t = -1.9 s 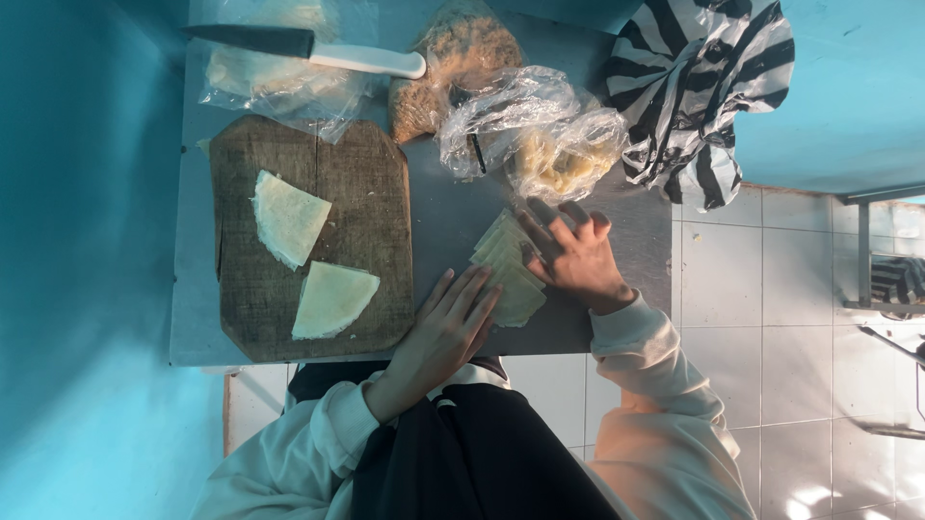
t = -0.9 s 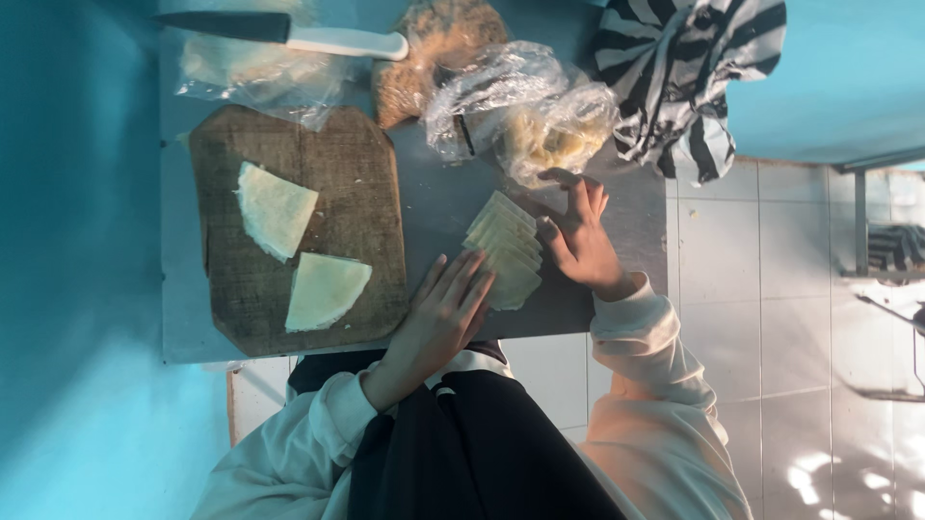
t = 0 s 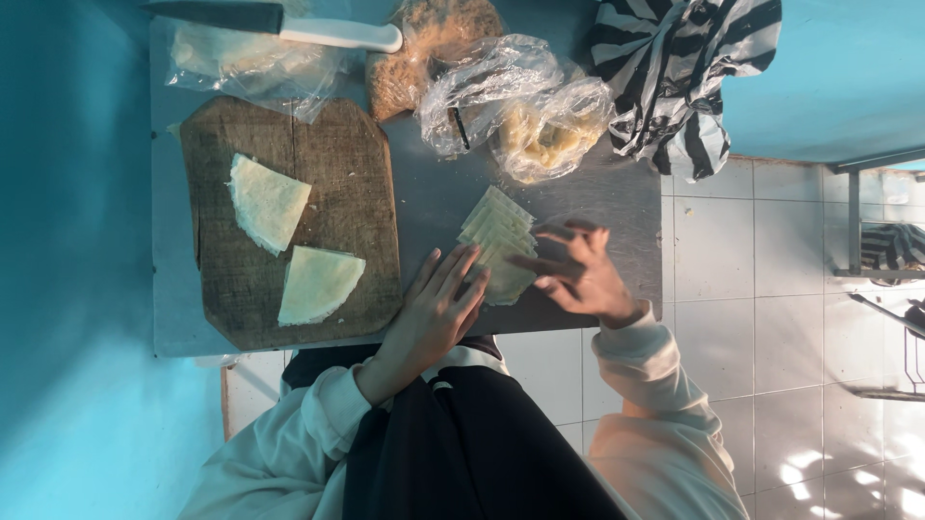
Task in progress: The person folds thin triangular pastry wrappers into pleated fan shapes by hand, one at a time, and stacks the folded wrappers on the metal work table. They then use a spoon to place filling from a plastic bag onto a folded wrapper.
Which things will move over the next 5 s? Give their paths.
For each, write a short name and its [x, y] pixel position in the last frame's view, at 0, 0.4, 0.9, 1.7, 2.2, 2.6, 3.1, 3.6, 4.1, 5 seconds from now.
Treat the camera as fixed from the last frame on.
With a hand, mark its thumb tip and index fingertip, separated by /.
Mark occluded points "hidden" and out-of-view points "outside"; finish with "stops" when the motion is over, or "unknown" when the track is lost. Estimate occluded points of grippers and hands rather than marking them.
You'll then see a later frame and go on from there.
small black spoon: [460, 126] [460, 126] [460, 126] [460, 126] [460, 126] [460, 126] [460, 126] [470, 88] [481, 48] [492, 54]
left hand: [479, 302]/[483, 270] [477, 303]/[483, 269] [478, 304]/[484, 270] [478, 305]/[486, 272] [479, 307]/[487, 272] [482, 303]/[486, 270] [477, 300]/[481, 263] [470, 298]/[475, 262] [458, 299]/[463, 266] [455, 301]/[461, 271]
right hand: [536, 280]/[515, 258] [536, 265]/[512, 265] [516, 278]/[506, 244] [523, 254]/[512, 217] [514, 247]/[498, 215] [533, 231]/[522, 202] [518, 196]/[516, 162] [475, 125]/[460, 93] [474, 72]/[471, 29] [485, 59]/[483, 51]

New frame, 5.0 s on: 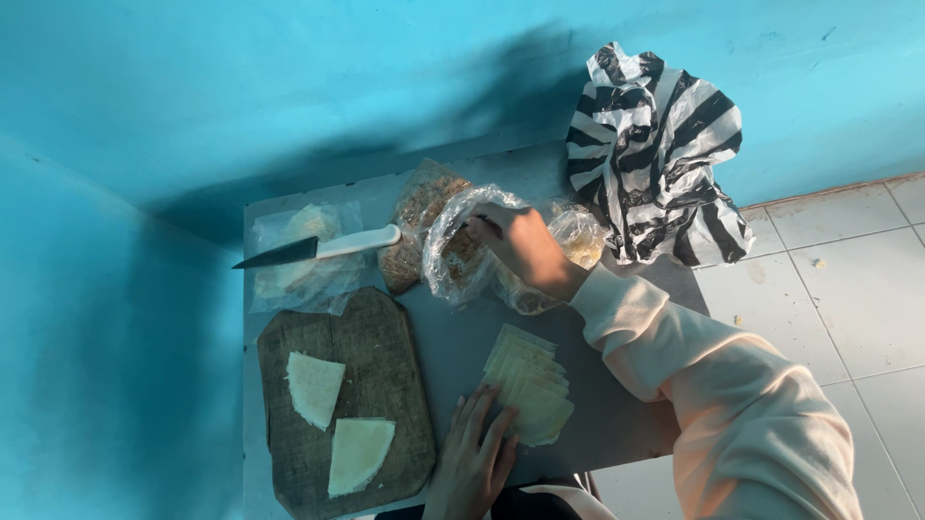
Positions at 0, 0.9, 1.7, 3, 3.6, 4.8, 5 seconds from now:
small black spoon: [471, 224] [487, 235] [578, 389] [569, 402] [564, 409] stops
left hand: [514, 441]/[512, 408] [515, 442]/[512, 411] [507, 438]/[496, 422] [518, 423]/[515, 410] stops
right hand: [473, 225]/[472, 218] [511, 224]/[507, 223] [621, 389]/[612, 381] [604, 420]/[601, 411] [591, 437]/[594, 427] [601, 437]/[602, 431] [599, 438]/[602, 431]

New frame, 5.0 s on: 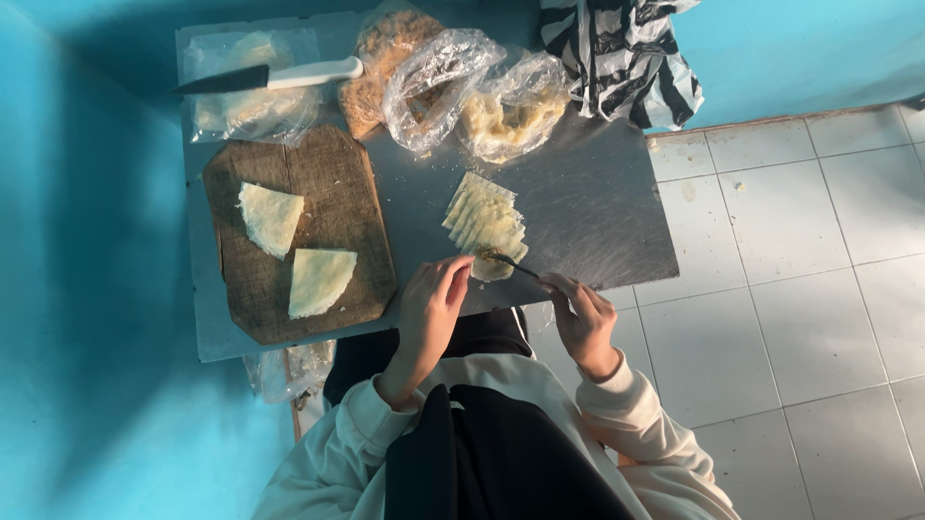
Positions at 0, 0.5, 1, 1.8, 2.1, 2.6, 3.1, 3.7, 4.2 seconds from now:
small black spoon: [520, 269] [465, 121] [433, 120] stops
left hand: [467, 272]/[469, 255] [468, 273]/[469, 255] [467, 278]/[471, 258] [200, 286]/[220, 299] [200, 284]/[211, 284] [195, 288]/[202, 287] [189, 288]/[201, 291] [472, 281]/[459, 263] [468, 271]/[459, 267]
right hand: [548, 285]/[551, 276] [484, 151]/[479, 125] [446, 143]/[432, 110] [670, 211]/[663, 248] [670, 215]/[665, 254] [669, 221]/[669, 260] [665, 219]/[663, 257] [540, 261]/[542, 242] [524, 256]/[532, 243]

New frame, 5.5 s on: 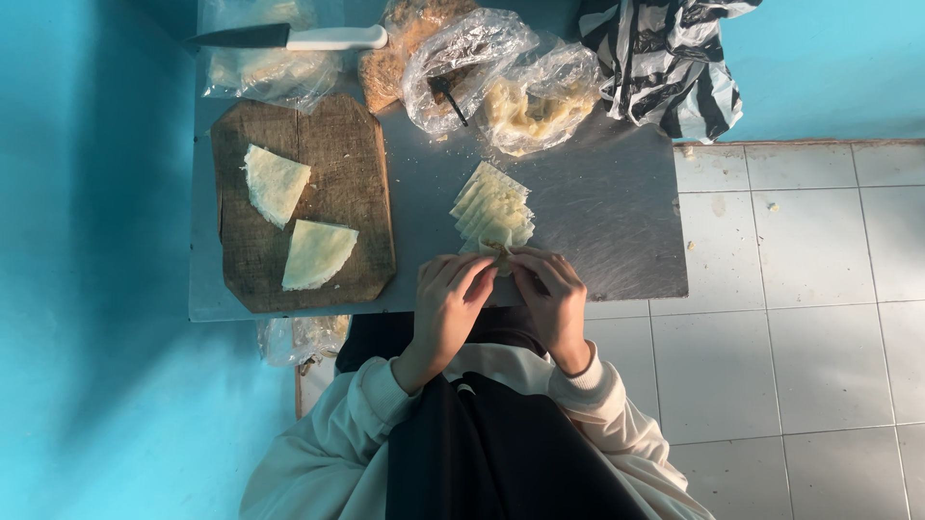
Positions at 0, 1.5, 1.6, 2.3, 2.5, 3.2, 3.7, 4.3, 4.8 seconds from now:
left hand: [494, 273]/[488, 256] [487, 260]/[487, 243] [493, 267]/[489, 251] [491, 267]/[487, 256] [493, 271]/[486, 259] [488, 250]/[475, 253] stops
right hand: [515, 268]/[516, 256] [516, 268]/[505, 251] [518, 266]/[505, 251] [518, 265]/[511, 248] [512, 270]/[512, 249] [511, 248]/[517, 242] [515, 244]/[513, 236] [509, 257]/[510, 244] [511, 257]/[511, 241]

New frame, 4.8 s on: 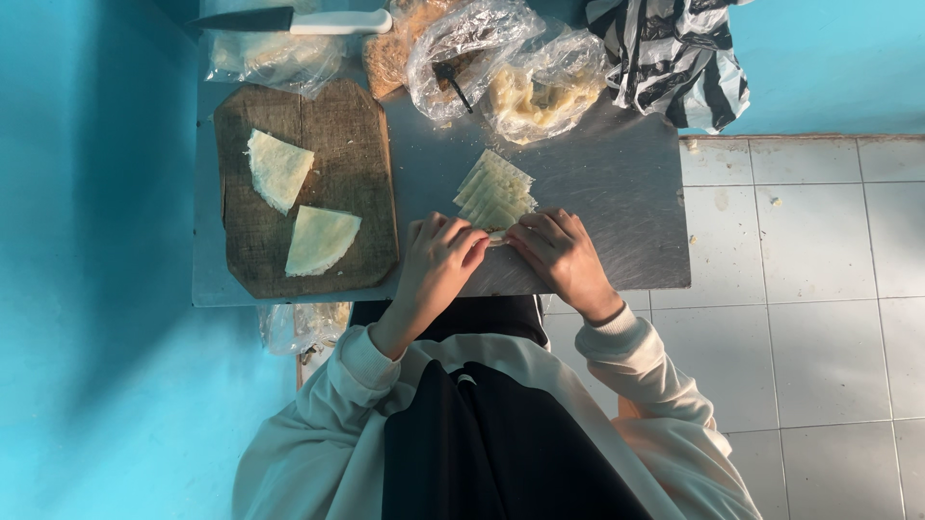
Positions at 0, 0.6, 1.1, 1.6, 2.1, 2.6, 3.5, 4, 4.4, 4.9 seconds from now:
small black spoon: [457, 88] [457, 88] [457, 88] [457, 88] [457, 88] [453, 83] [521, 210] [510, 219] [518, 220] [525, 221]
left hand: [486, 243]/[481, 235] [490, 241]/[480, 233] [490, 236]/[488, 227] [495, 235]/[483, 228] [494, 244]/[491, 236] [497, 250]/[491, 237] [495, 250]/[495, 242] [493, 256]/[498, 246] stops
right hand: [514, 246]/[514, 230] [518, 239]/[515, 227] [522, 236]/[516, 226] [514, 233]/[521, 222] [514, 240]/[522, 226] [482, 130]/[457, 97] [568, 208]/[559, 202] [549, 214]/[540, 208] [561, 210]/[549, 205] [568, 212]/[557, 211]

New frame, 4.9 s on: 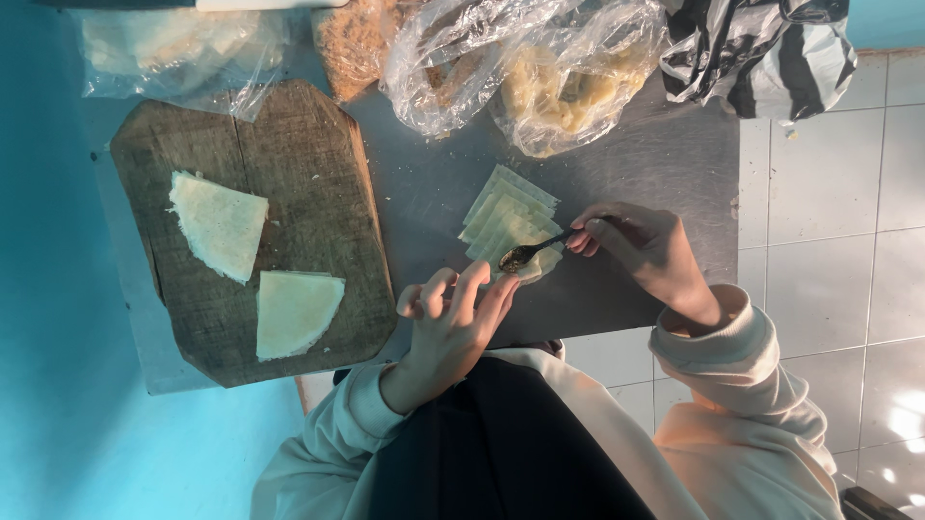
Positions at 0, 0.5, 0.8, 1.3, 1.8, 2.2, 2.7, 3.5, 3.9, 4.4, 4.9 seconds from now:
small black spoon: [543, 244] [559, 213] [536, 91] [477, 72] stops
left hand: [511, 280]/[503, 280] [509, 282]/[507, 277] [507, 284]/[506, 272] [508, 279]/[504, 270] [505, 278]/[502, 274] [504, 273]/[492, 261] [495, 267]/[491, 257] [508, 269]/[504, 259] [509, 264]/[499, 255] [509, 260]/[494, 252] [509, 260]/[502, 250]
right hand: [595, 227]/[580, 224] [614, 192]/[593, 191] [598, 85]/[578, 81] [511, 154]/[522, 110] [539, 285]/[531, 269] [535, 272]/[529, 256] [535, 267]/[528, 252] [538, 274]/[526, 253] [528, 267]/[524, 248] [528, 262]/[524, 245] [533, 259]/[525, 242]

